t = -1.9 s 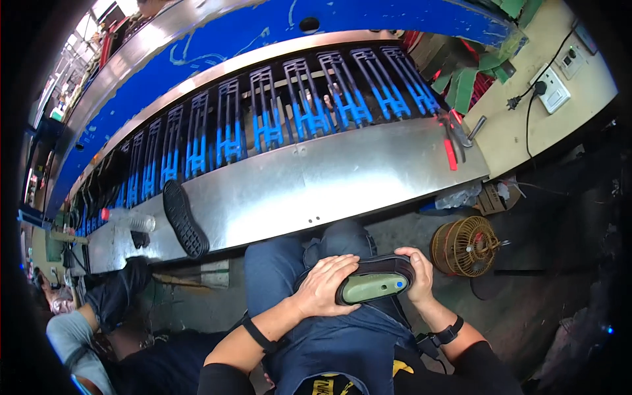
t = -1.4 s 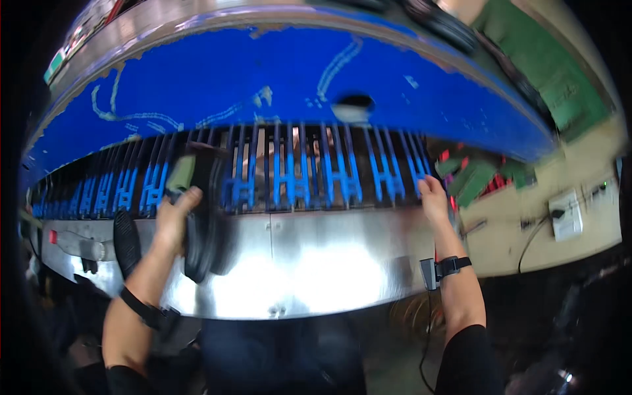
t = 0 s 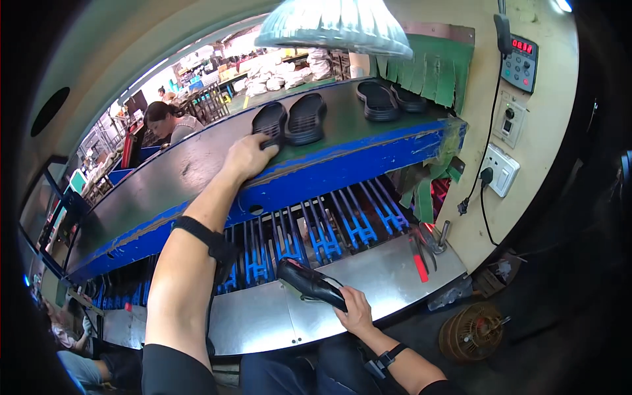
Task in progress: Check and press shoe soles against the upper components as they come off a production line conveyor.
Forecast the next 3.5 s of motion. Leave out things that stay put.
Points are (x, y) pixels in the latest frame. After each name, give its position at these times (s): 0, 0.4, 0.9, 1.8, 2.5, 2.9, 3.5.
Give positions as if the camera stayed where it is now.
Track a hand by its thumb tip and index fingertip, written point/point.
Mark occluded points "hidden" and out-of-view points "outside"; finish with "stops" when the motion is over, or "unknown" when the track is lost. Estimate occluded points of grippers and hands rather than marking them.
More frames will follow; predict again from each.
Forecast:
black shoe upper on green last: (311, 283) (317, 290) (315, 279) (347, 393) outside outside outside
black rubber sole: (377, 100) (379, 98) (308, 352) (265, 388) outside outside outside
black rubber sole: (269, 123) (296, 122) stops
left hand: (278, 154)/(265, 143) (389, 122)/(380, 107) outside (207, 355)/(237, 341) outside/(287, 385) outside outside
right hand: (337, 308)/(343, 289) (336, 309)/(342, 291) (337, 302)/(341, 280) (363, 383)/(337, 378) outside outside outside

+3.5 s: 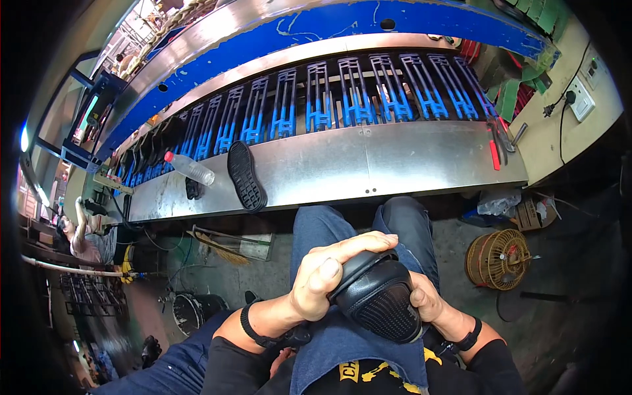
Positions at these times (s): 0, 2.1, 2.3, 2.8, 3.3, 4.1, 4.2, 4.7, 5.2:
black shoe upper on green last: (380, 299) (419, 272) (415, 273) (304, 262) (326, 279) (359, 234) (362, 215) (371, 224) (372, 207)
black rubber sole: (355, 269) (404, 239) (398, 245) (330, 230) (348, 244) (354, 291) (368, 263) (376, 256) (377, 228)
left hand: (333, 263)/(384, 244) (390, 268)/(402, 217) (390, 277)/(397, 223) (286, 239)/(315, 215) (301, 267)/(341, 238) (326, 236)/(341, 234) (333, 226)/(349, 219) (375, 304)/(377, 297) (379, 274)/(376, 253)
right hand: (416, 294)/(375, 275) (428, 252)/(395, 247) (435, 245)/(395, 239) (354, 296)/(359, 262) (357, 260)/(332, 218) (356, 263)/(355, 204) (361, 223)/(359, 194) (399, 295)/(402, 286) (397, 260)/(394, 237)

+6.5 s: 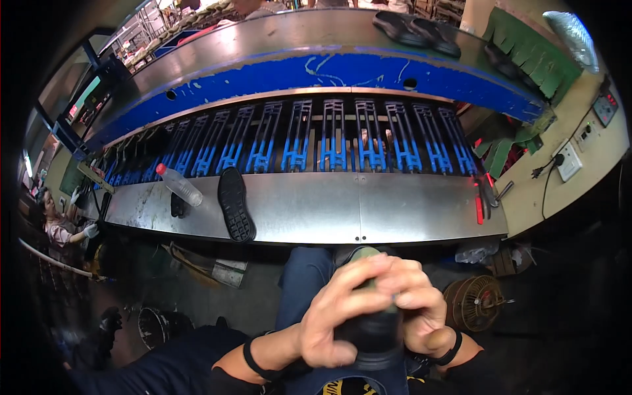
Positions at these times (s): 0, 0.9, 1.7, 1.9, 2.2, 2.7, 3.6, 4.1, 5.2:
black shoe upper on green last: (370, 306) (359, 292) (331, 280) (393, 294) (407, 282) (281, 168) (274, 158) (265, 144) (265, 144)
black rubber sole: (373, 348) (360, 255) (346, 265) (392, 279) (404, 267) (294, 169) hidden hidden (266, 147)
black shoe upper on green last: hidden hidden hidden hidden hidden hidden (404, 192) (416, 204) (392, 300)
black rubber sole: (398, 28) (398, 28) (398, 28) (398, 28) (398, 28) (395, 22) (390, 15) (320, 267) (297, 307)
left hand: (356, 335)/(377, 271) (368, 270)/(355, 241) (309, 262)/(327, 259) (357, 328)/(350, 296) (384, 304)/(390, 265) (297, 137)/(292, 141) (396, 43)/(390, 34) (360, 347)/(355, 341) (258, 257)/(303, 260)
right hand: (435, 316)/(388, 287) (371, 265)/(371, 237) (376, 303)/(377, 276) (446, 287)/(433, 274) (449, 266)/(433, 263) (472, 169)/(477, 167) (417, 229)/(435, 212) (433, 195)/(442, 175) (425, 278)/(376, 292)

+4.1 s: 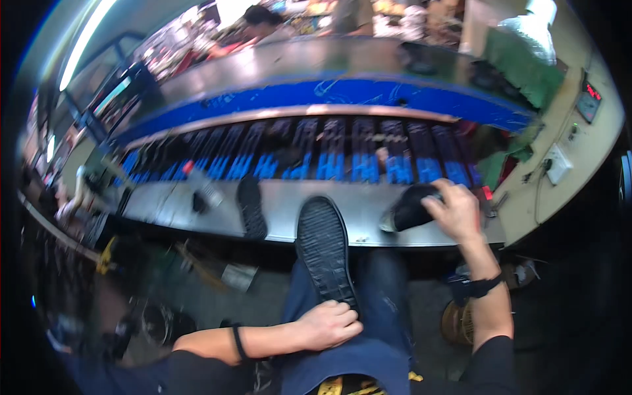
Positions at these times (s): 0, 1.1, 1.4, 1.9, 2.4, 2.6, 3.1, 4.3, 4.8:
black shoe upper on green last: (413, 208) (390, 295) (356, 315) (360, 320) (358, 318) (359, 318) (365, 318) (394, 298) (397, 300)
black rubber sole: (326, 255) (303, 285) (309, 280) (334, 292) (334, 292) (336, 292) (342, 296) (374, 262) (384, 263)
left hand: (357, 335)/(352, 329) (274, 243)/(312, 249) (288, 249)/(327, 255) (324, 276)/(355, 273) (326, 278)/(356, 275) (328, 281)/(357, 277) (352, 328)/(355, 274) (379, 276)/(380, 238) (378, 279)/(382, 244)
right hand: (428, 201)/(436, 183) (420, 275)/(375, 288) (383, 296)/(344, 310) (385, 313)/(354, 317) (383, 310)/(354, 317) (384, 311)/(354, 318) (389, 313)/(357, 315) (415, 283)/(379, 278) (413, 282)/(381, 276)

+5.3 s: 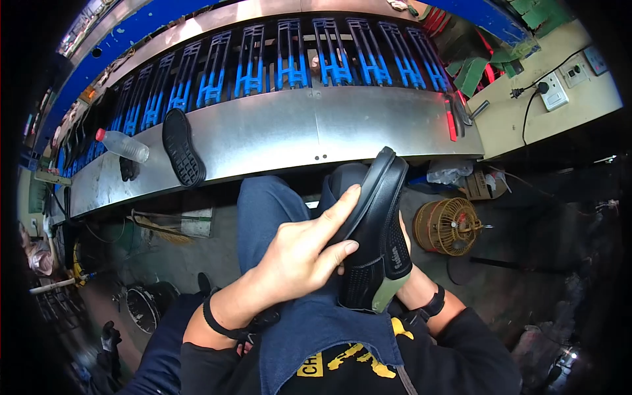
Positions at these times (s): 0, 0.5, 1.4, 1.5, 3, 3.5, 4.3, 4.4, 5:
black shoe upper on green last: (378, 242) (244, 241) (278, 287) (279, 286) (309, 237) (295, 215) (305, 170) (303, 152) (306, 202)
black rubber sole: (357, 212) (279, 198) (288, 244) (291, 246) (309, 223) (307, 269) (309, 173) (302, 148) (313, 220)
left hand: (350, 251)/(354, 189) (227, 202)/(276, 181) (251, 213)/(279, 196) (250, 214)/(286, 202) (295, 158)/(306, 166) (310, 273)/(310, 274) (309, 235)/(308, 214) (308, 208)/(303, 190) (306, 226)/(306, 208)
right hand: (396, 207)/(352, 203) (299, 276)/(305, 219) (312, 268)/(302, 226) (322, 280)/(306, 244) (317, 158)/(310, 164) (327, 272)/(333, 266) (327, 229)/(332, 203) (319, 207)/(327, 184) (327, 209)/(311, 194)

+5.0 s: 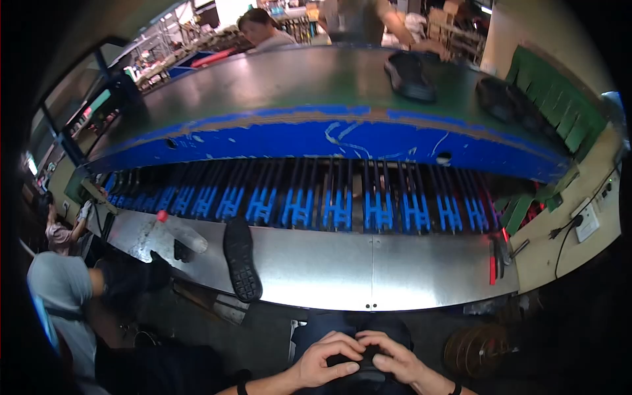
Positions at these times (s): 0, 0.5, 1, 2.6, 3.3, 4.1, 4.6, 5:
black shoe upper on green last: (367, 365) outside (345, 390) (263, 184) (273, 188) hidden hidden hidden
black rubber sole: (369, 377) outside (344, 351) (263, 190) (275, 197) hidden hidden hidden
black rubber sole: (410, 76) (410, 76) (410, 76) (410, 76) (410, 76) (419, 73) (487, 110) hidden
left hand: (354, 365)/(357, 351) outside/(318, 357) (343, 357)/(330, 332) (272, 196)/(250, 188) (313, 267)/(306, 251) (420, 99)/(397, 86) (477, 107)/(455, 97) (491, 122)/(472, 105)
right hand: (374, 355)/(362, 339) outside/(415, 357) (356, 367)/(368, 336) (428, 267)/(437, 249) (430, 259)/(437, 247) (423, 260)/(430, 247) (428, 257)/(434, 245) (431, 259)/(438, 246)

